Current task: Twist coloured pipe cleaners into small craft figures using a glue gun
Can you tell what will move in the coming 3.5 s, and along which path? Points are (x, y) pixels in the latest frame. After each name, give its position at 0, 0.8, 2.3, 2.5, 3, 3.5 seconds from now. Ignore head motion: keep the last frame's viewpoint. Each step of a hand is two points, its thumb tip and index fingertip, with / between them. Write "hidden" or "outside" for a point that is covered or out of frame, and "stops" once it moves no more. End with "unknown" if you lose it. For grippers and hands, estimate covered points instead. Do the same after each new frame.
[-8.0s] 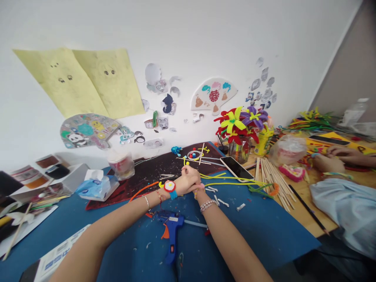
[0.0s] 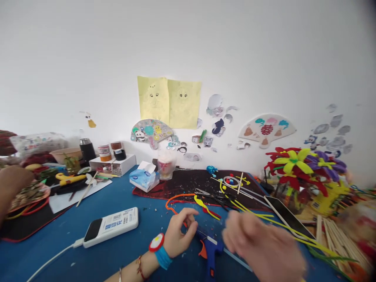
left hand: (195, 223)/(198, 216) (205, 236)/(207, 231) (184, 206)/(187, 213) (184, 204)/(186, 212) (209, 250)/(211, 255) (207, 259)/(212, 267)
right hand: (249, 221)/(226, 230) (229, 232)/(193, 241) (220, 263)/(206, 244) (220, 262)/(206, 251) (223, 261)/(207, 252) (223, 264)/(210, 257)

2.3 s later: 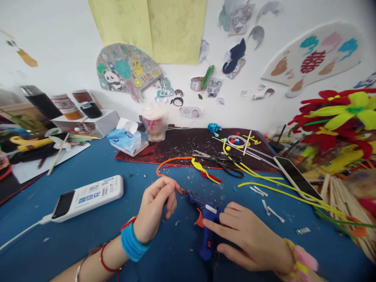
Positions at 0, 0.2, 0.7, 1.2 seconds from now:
left hand: (173, 182)/(178, 190) (172, 179)/(177, 189) (207, 238)/(209, 241) (204, 244)/(209, 251)
right hand: (221, 249)/(202, 225) (220, 241)/(202, 227) (223, 241)/(204, 228) (223, 244)/(207, 233)

